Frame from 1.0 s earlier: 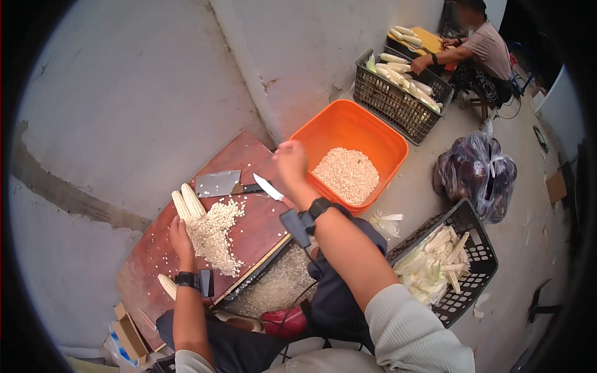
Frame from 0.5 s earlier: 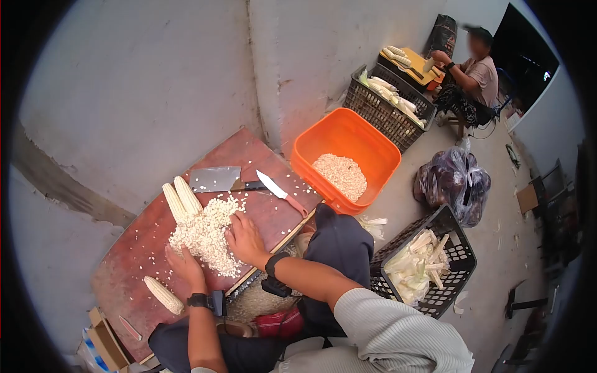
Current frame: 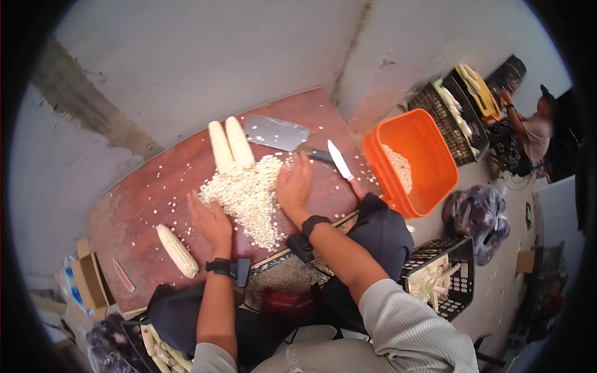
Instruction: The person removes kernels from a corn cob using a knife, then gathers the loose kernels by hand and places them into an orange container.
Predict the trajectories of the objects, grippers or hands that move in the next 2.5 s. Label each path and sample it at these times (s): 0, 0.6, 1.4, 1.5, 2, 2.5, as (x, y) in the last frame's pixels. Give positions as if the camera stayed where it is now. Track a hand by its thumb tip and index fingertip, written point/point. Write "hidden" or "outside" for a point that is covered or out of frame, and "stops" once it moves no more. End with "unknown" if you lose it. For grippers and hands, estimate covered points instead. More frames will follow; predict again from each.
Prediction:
loose pale corn kernels: (248, 194) (249, 191) (241, 183) (235, 184) (223, 188) (372, 137)
left hand: (212, 200)/(193, 192) (227, 184)/(212, 175) (230, 183)/(232, 180) (230, 182)/(235, 181) (222, 179)/(228, 175) (403, 120)/(399, 119)
right hand: (285, 167)/(297, 153) (258, 166)/(263, 157) (250, 171)/(252, 172) (248, 174)/(249, 175) (240, 176)/(240, 176) (411, 131)/(399, 130)

